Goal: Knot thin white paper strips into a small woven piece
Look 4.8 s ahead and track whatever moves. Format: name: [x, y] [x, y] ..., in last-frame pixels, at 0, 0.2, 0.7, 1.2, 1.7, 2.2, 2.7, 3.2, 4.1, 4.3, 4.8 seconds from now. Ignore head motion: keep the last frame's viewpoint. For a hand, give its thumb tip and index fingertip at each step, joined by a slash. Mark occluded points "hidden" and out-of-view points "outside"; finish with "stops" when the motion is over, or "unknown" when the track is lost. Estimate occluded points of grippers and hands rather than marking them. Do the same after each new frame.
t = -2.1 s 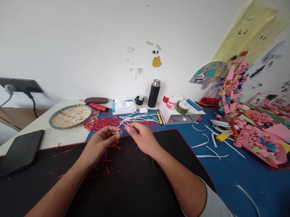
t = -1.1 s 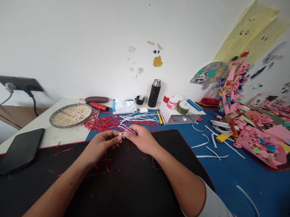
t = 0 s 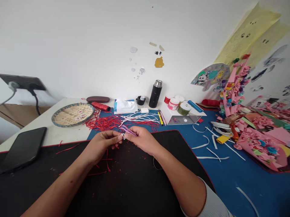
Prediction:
small white knotted paper strip piece: [123, 136] [124, 136] [124, 135] [122, 133] [119, 129] [119, 129] [119, 129] [120, 130] [121, 132] [121, 132] [121, 134]
left hand: [124, 137]/[122, 140] [124, 137]/[122, 140] [124, 137]/[122, 140] [123, 134]/[120, 137] [119, 129]/[117, 134] [119, 130]/[118, 134] [119, 130]/[118, 134] [120, 131]/[118, 134] [121, 134]/[119, 135] [122, 133]/[119, 136] [123, 135]/[120, 138]
right hand: [123, 135]/[128, 138] [123, 135]/[128, 138] [123, 133]/[128, 137] [124, 131]/[125, 134] [128, 127]/[124, 135] [128, 128]/[123, 133] [128, 128]/[123, 133] [127, 130]/[123, 136] [127, 132]/[123, 137] [127, 133]/[123, 138] [127, 134]/[124, 141]

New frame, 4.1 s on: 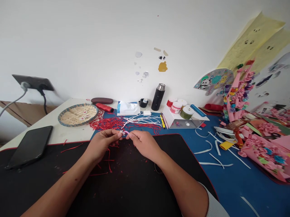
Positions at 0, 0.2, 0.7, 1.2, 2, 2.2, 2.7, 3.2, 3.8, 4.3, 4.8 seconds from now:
pink craft tweezers: [128, 133] [128, 134] [128, 136] [128, 136] [128, 135] [129, 135] [129, 135] [128, 134] [130, 130] [133, 133] [134, 132]
right hand: [130, 134]/[126, 139] [130, 134]/[126, 140] [129, 136]/[126, 143] [130, 137]/[126, 144] [130, 136]/[127, 143] [131, 136]/[127, 142] [131, 135]/[127, 142] [130, 135]/[127, 140] [129, 130]/[128, 136] [128, 134]/[130, 138] [128, 134]/[126, 132]

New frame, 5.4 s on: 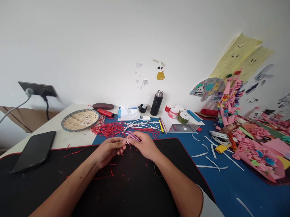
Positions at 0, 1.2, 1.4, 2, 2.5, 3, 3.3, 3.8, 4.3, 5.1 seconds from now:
left hand: [128, 142]/[127, 145] [128, 141]/[127, 141] [128, 139]/[126, 141] [128, 139]/[125, 142] [130, 142]/[125, 148] [126, 137]/[123, 143] [124, 135]/[123, 137] [129, 140]/[126, 145] [130, 143]/[128, 142] [127, 139]/[125, 140]
right hand: [128, 139]/[127, 139] [129, 138]/[132, 143] [128, 140]/[132, 144] [130, 138]/[135, 143] [130, 137]/[136, 143] [130, 137]/[136, 143] [129, 138]/[135, 144] [130, 137]/[136, 142] [129, 137]/[134, 143] [129, 137]/[128, 137]

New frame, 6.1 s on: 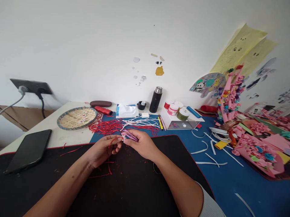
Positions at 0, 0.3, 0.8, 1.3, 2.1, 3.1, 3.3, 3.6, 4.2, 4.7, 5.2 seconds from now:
left hand: [124, 139]/[121, 143] [125, 139]/[121, 143] [127, 139]/[125, 143] [124, 136]/[124, 135] [128, 138]/[123, 143] [127, 138]/[125, 140] [127, 138]/[125, 142] [128, 139]/[126, 143] [128, 139]/[125, 139] [129, 139]/[123, 141] [127, 139]/[126, 139]
right hand: [123, 140]/[121, 136] [123, 140]/[121, 137] [126, 135]/[127, 138] [127, 136]/[133, 142] [127, 136]/[134, 141] [127, 137]/[132, 142] [127, 138]/[130, 142] [127, 138]/[132, 142] [128, 138]/[132, 142] [127, 138]/[134, 143] [128, 135]/[130, 139]

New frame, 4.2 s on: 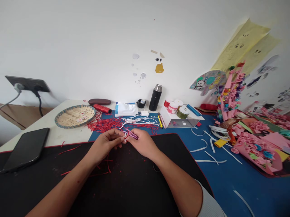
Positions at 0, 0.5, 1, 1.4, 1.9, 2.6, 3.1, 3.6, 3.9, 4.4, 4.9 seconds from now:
small white knotted paper strip piece: [126, 137] [126, 137] [126, 137] [125, 140] [125, 141] [123, 142] [124, 143] [125, 143] [124, 143] [125, 143] [125, 140]
left hand: [127, 137]/[124, 137] [128, 138]/[123, 140] [127, 137]/[125, 138] [126, 139]/[125, 140] [126, 140]/[125, 141] [125, 141]/[123, 143] [126, 142]/[123, 146] [127, 141]/[125, 144] [127, 142]/[125, 144] [127, 143]/[125, 146] [126, 141]/[124, 143]
right hand: [127, 136]/[132, 141] [127, 137]/[133, 141] [127, 134]/[129, 137] [126, 135]/[127, 137] [125, 136]/[127, 138] [124, 137]/[125, 139] [125, 138]/[126, 141] [125, 137]/[126, 140] [124, 137]/[125, 140] [125, 138]/[125, 140] [126, 135]/[126, 137]

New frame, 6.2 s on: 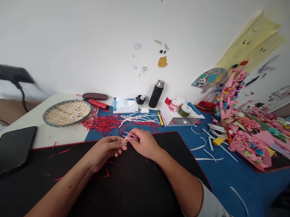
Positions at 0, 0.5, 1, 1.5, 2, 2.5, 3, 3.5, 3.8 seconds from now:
small white knotted paper strip piece: [126, 142] [126, 143] [126, 144] [126, 145] [126, 142] [126, 136] [127, 136] [125, 139] [122, 142]
pink craft tweezers: [133, 137] [132, 140] [132, 141] [132, 141] [130, 144] [135, 132] [135, 132] [136, 130] [134, 133]
left hand: [129, 143]/[127, 144] [129, 144]/[126, 148] [128, 145]/[127, 146] [129, 146]/[126, 148] [128, 146]/[127, 145] [129, 139]/[127, 139] [134, 137]/[128, 137] [125, 132]/[126, 135] [126, 136]/[129, 136]
right hand: [129, 138]/[128, 139] [131, 142]/[129, 141] [131, 142]/[128, 141] [131, 144]/[128, 142] [129, 143]/[128, 141] [129, 133]/[128, 134] [128, 133]/[130, 135] [127, 134]/[128, 136] [125, 138]/[125, 140]

